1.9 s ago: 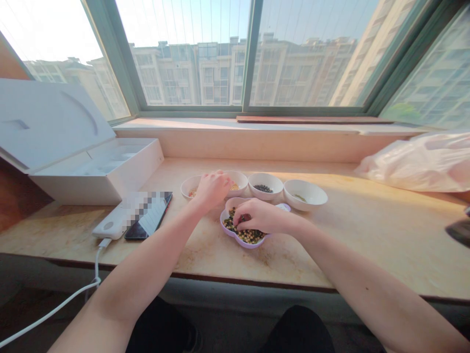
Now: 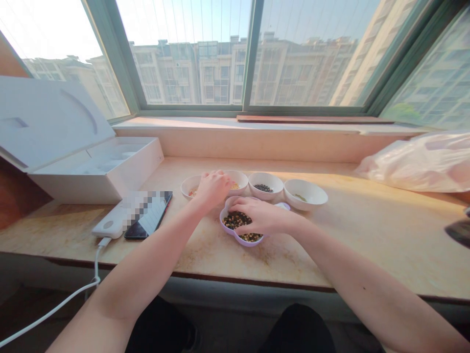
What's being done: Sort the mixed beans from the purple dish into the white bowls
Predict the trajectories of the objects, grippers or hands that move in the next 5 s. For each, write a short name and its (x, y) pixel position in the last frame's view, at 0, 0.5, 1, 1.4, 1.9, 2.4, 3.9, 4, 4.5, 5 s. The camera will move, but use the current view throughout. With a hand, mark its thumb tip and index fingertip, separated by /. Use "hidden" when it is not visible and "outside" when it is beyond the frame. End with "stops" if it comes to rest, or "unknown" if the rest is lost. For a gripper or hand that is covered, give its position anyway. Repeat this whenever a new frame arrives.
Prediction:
small bean: hidden hidden (238, 215) (244, 202) (250, 191) hidden hidden hidden hidden hidden
small bean: hidden hidden hidden hidden hidden hidden (240, 206) (244, 201) (246, 185) (238, 182)
left hand: (232, 182)/(229, 186) (233, 182)/(232, 187) (235, 183)/(234, 187) (232, 180)/(236, 184) (253, 189)/(256, 190) (228, 179)/(231, 180) (229, 178)/(229, 185) (228, 177)/(230, 182) (248, 186)/(252, 185) (237, 180)/(238, 184)
right hand: (234, 234)/(228, 220) (240, 225)/(238, 229) (237, 216)/(242, 224) (241, 205)/(244, 207) (241, 190)/(244, 192) (240, 231)/(232, 219) (239, 206)/(242, 215) (242, 201)/(248, 211) (243, 183)/(252, 193) (246, 202)/(241, 205)

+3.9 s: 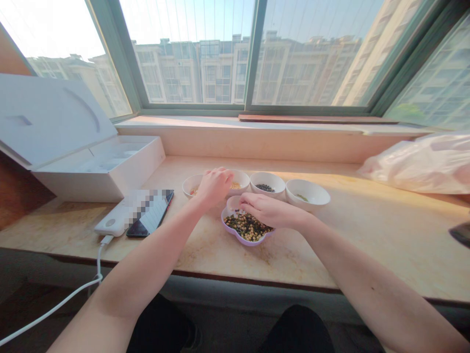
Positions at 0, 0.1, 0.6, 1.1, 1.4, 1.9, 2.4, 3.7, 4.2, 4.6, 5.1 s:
small bean: (241, 206) (245, 201) (248, 184) (239, 182) hidden hidden hidden hidden hidden hidden hidden
left hand: (230, 178)/(230, 185) (230, 177)/(232, 182) (249, 185)/(254, 184) (239, 180)/(240, 184) (228, 181)/(231, 184) (226, 181)/(227, 188) (226, 182)/(226, 191) (245, 221)/(251, 229) (246, 206)/(254, 213) (229, 180)/(233, 181) (232, 182)/(234, 186)
right hand: (241, 206)/(244, 215) (243, 201)/(249, 211) (245, 182)/(253, 193) (247, 202)/(242, 204) (257, 228)/(240, 230) (253, 222)/(243, 227) (251, 218)/(239, 224) (264, 185)/(261, 189) (264, 183)/(260, 185) (248, 220)/(239, 219) (246, 222)/(239, 225)

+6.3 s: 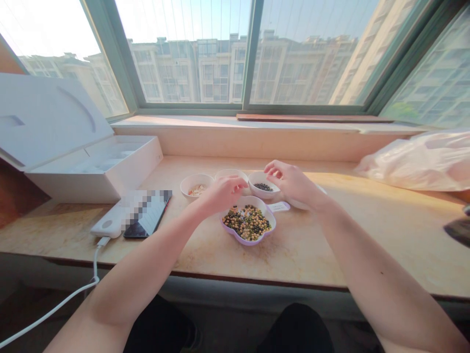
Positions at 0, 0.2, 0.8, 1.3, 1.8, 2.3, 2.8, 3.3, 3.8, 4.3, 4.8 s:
small dark bean: hidden hidden hidden (250, 215) (251, 208) (250, 191) (259, 183) hidden hidden hidden hidden
small green bean: hidden hidden hidden hidden hidden hidden hidden hidden hidden (252, 212) (246, 191)
left hand: (239, 190)/(246, 193) (249, 215)/(253, 215) (245, 222)/(252, 227) (245, 218)/(255, 224) (248, 213)/(254, 212) (250, 192)/(254, 192) (247, 205)/(250, 202) (243, 223)/(249, 226) (243, 215)/(253, 225) (241, 212)/(254, 221) (240, 191)/(249, 195)
right hand: (266, 179)/(264, 177) (288, 174)/(281, 172) (302, 196)/(302, 195) (293, 195)/(300, 194) (288, 182)/(286, 182) (246, 194)/(251, 203) (260, 183)/(258, 187) (270, 185)/(263, 188) (268, 184)/(262, 186) (266, 181)/(261, 182) (264, 179)/(259, 179)

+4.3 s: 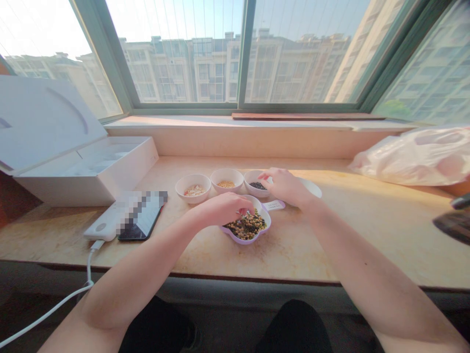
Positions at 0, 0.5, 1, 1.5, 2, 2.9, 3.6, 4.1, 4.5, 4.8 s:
small green bean: (248, 211) (242, 190) (248, 186) (254, 181) (293, 192) hidden hidden hidden hidden hidden
left hand: (237, 212)/(250, 220) (236, 190)/(245, 194) (243, 187)/(247, 188) (246, 197)/(250, 191) (253, 235)/(260, 225) (240, 213)/(260, 218) (226, 182)/(237, 176) stops
right hand: (261, 180)/(257, 181) (260, 178)/(255, 178) (246, 185)/(248, 195) (250, 180)/(257, 188) (300, 198)/(296, 198) (294, 192)/(292, 192) (243, 216)/(236, 211) (240, 234)/(234, 223) (240, 227)/(240, 230) (240, 225)/(237, 230)

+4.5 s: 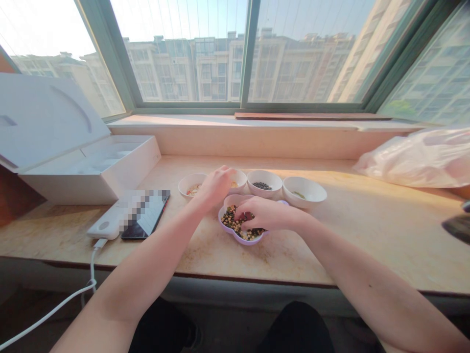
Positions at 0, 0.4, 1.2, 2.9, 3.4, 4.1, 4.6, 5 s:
small bean: hidden hidden hidden hidden hidden (245, 212) (246, 191) (244, 184)
left hand: (227, 180)/(236, 175) (229, 181)/(236, 175) (250, 229)/(256, 226) (227, 178)/(226, 185) (230, 181)/(229, 189) (231, 183)/(230, 192) (242, 187)/(246, 193) (250, 187)/(251, 189)
right hand: (243, 227)/(243, 230) (243, 226)/(240, 231) (268, 177)/(261, 178) (252, 232)/(254, 227) (252, 231)/(260, 232) (244, 209)/(240, 212) (240, 194)/(244, 189) (243, 182)/(239, 179)

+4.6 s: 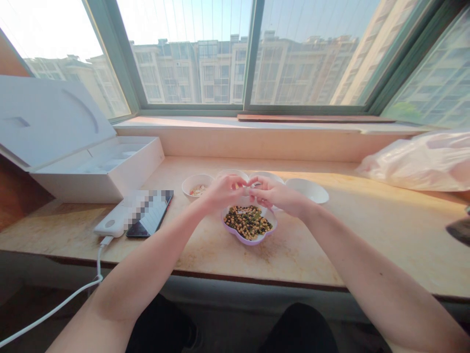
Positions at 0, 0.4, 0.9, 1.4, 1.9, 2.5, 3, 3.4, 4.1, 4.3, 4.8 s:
small bean: hidden hidden hidden hidden (240, 221) (249, 190) (249, 185) hidden hidden hidden hidden
left hand: (245, 188)/(248, 194) (252, 188)/(253, 190) (232, 179)/(230, 187) (233, 180)/(233, 185) (233, 180)/(234, 186) (244, 187)/(248, 191) (247, 186)/(249, 190) (231, 180)/(230, 189) stops
right hand: (243, 194)/(246, 190) (245, 183)/(242, 180) (242, 236)/(230, 225) (243, 227)/(236, 228) (243, 225)/(236, 224) (243, 195)/(248, 189) (246, 187)/(246, 173) (245, 233)/(233, 219) (250, 222)/(243, 226) (251, 221)/(242, 224) (248, 217)/(240, 223)

